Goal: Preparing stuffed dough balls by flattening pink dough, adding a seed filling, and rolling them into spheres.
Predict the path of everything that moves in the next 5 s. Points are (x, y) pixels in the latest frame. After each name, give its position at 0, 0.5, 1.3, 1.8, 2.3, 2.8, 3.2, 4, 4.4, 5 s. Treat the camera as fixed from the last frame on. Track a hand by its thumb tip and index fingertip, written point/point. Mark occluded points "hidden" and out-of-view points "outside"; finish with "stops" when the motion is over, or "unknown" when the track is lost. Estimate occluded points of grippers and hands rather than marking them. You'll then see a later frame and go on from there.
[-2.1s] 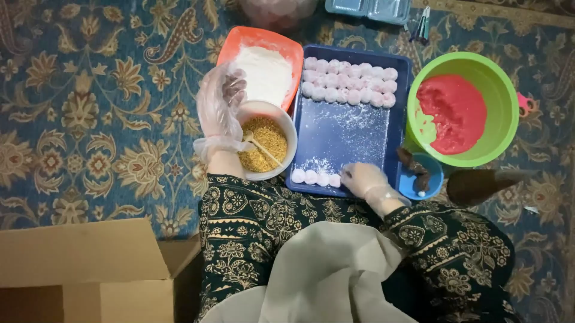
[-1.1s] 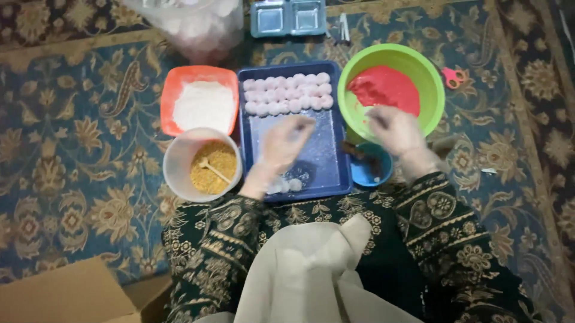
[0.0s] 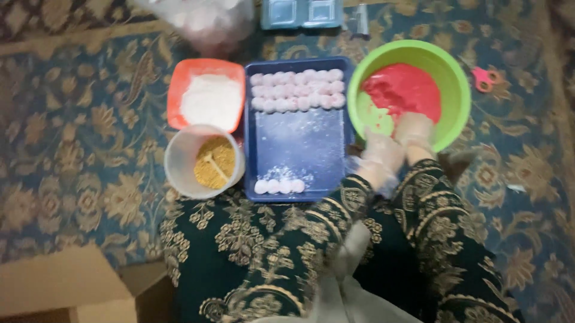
small pink dough piece: hidden hidden (389, 123) (302, 145) (295, 152) (295, 146) (304, 144) (302, 150) stops
large mass of pink dough: (404, 93) (403, 94) (395, 100) stops
left hand: (401, 147)/(392, 149) (391, 150)/(392, 154) (349, 108)/(372, 117) (300, 146)/(299, 137) (296, 144)/(297, 141) (303, 151)/(300, 140) (311, 149)/(307, 135) (302, 141)/(309, 144) (306, 148)/(303, 142) (310, 152)/(307, 141)
right hand: (404, 126)/(406, 130) (406, 134)/(405, 133) (401, 124)/(390, 123) (313, 143)/(332, 121) (298, 149)/(308, 129) (301, 156)/(299, 138) (311, 143)/(317, 144) (295, 160)/(300, 140) (310, 156)/(309, 153) (315, 138)/(313, 134)

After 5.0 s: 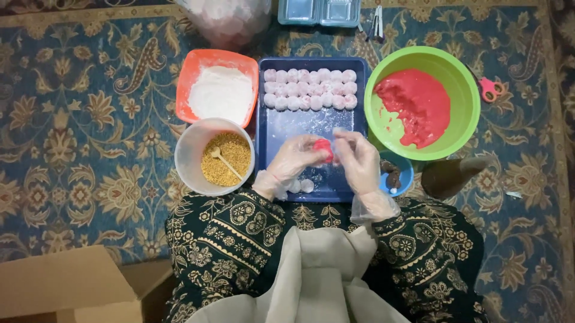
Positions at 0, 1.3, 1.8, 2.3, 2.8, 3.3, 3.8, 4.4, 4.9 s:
small pink dough piece: (323, 150) (326, 148) (323, 150) (322, 140) (310, 128) (310, 135) (322, 155) (314, 152) (302, 152)
left hand: (332, 153)/(326, 141) (324, 144)/(325, 138) (325, 141)/(326, 140) (327, 145)/(320, 132) (313, 126)/(308, 120) (308, 126)/(310, 125) (328, 152)/(332, 146) (321, 156)/(312, 125) (292, 153)/(307, 138)
right hand: (338, 139)/(335, 134) (332, 143)/(338, 136) (327, 151)/(335, 142) (324, 154)/(334, 135) (359, 126)/(359, 128) (420, 130)/(424, 129) (316, 172)/(322, 138) (305, 157)/(320, 143) (333, 148)/(327, 131)

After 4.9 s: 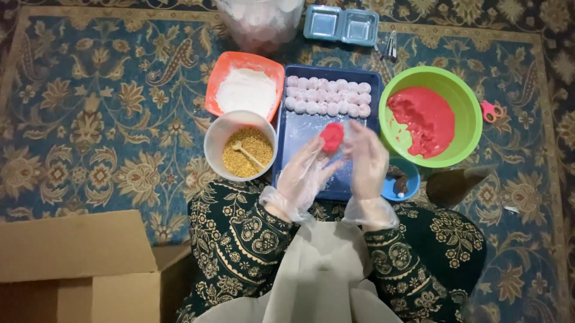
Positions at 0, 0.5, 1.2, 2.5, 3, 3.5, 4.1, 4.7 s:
small pink dough piece: (332, 137) (312, 150) (298, 150) (180, 127) (197, 134) (212, 138) (231, 138) (245, 144)
small wooden spoon: (247, 154) (247, 154) (247, 154) (231, 147) (229, 155) (229, 140) (220, 152) (209, 166)
left hand: (324, 136)/(335, 127) (309, 142)/(311, 141) (285, 137)/(291, 139) (181, 130)/(178, 123) (194, 140)/(189, 130) (211, 145)/(206, 130) (230, 152)/(231, 126) (246, 156)/(245, 129)
right hand: (359, 135)/(352, 123) (318, 155)/(332, 137) (315, 136)/(311, 139) (241, 155)/(247, 155) (237, 153)/(239, 156) (253, 145)/(247, 139) (243, 145)/(241, 127) (234, 143)/(240, 131)

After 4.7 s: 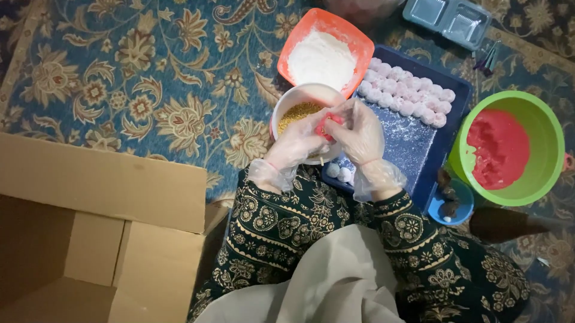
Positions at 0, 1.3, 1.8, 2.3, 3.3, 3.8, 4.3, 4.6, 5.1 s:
small pink dough piece: (329, 127) (329, 115) (325, 119) (327, 120) (330, 112) (331, 119) (336, 114) (360, 117) (347, 62)
left hand: (323, 139)/(329, 108) (319, 111)/(318, 112) (328, 117)/(318, 111) (320, 107)/(320, 110) (327, 108)/(327, 102) (326, 114)/(328, 112) (341, 124)/(331, 104) (347, 97)/(323, 62) (305, 33)/(315, 29)
right hand: (323, 123)/(333, 112) (337, 104)/(342, 94) (315, 133)/(326, 110) (327, 117)/(334, 101) (327, 122)/(340, 106) (339, 113)/(341, 106) (344, 116)/(350, 97) (384, 96)/(353, 90) (372, 30)/(355, 35)

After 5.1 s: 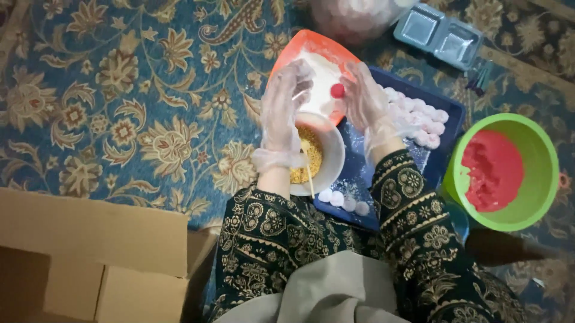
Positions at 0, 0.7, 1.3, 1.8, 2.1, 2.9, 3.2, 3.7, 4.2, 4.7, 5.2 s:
small pink dough piece: (338, 91) (332, 94) (328, 96) hidden hidden (384, 189) (375, 213) (375, 213) (375, 213) (375, 213) hidden
left hand: (291, 71)/(302, 64) (268, 61)/(283, 59) (270, 62)/(285, 60) (272, 63)/(286, 60) (277, 63)/(289, 59) (284, 70)/(297, 72) (294, 76)/(305, 74) (289, 71)/(301, 69) (293, 79)/(305, 68) (491, 183)/(477, 175) (493, 146)/(492, 133)
right hand: (362, 62)/(345, 62) (307, 101)/(303, 101) (333, 100)/(343, 106) (313, 92)/(312, 86) (311, 97)/(311, 94) (379, 195)/(383, 188) (388, 215)/(382, 211) (365, 115)/(376, 136) (371, 108)/(359, 103) (499, 166)/(504, 154) (471, 141)/(480, 140)

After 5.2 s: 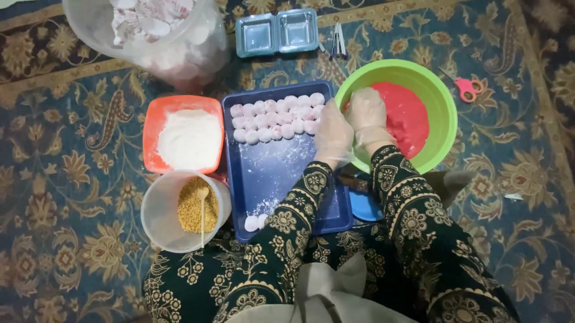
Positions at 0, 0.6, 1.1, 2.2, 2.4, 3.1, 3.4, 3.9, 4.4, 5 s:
left hand: (341, 114)/(339, 101) (350, 126)/(339, 105) (349, 123)/(339, 106) (352, 129)/(342, 111) (351, 126)/(341, 107) (349, 129)/(345, 112) (345, 128)/(342, 108) stops
right hand: (352, 107)/(359, 102) (367, 115)/(363, 110) (364, 107)/(363, 108) (358, 133)/(361, 128) (357, 136)/(357, 115) (366, 135)/(372, 117) (360, 136)/(360, 127) (410, 111)/(412, 97) (364, 151)/(365, 145) (363, 155)/(364, 145)

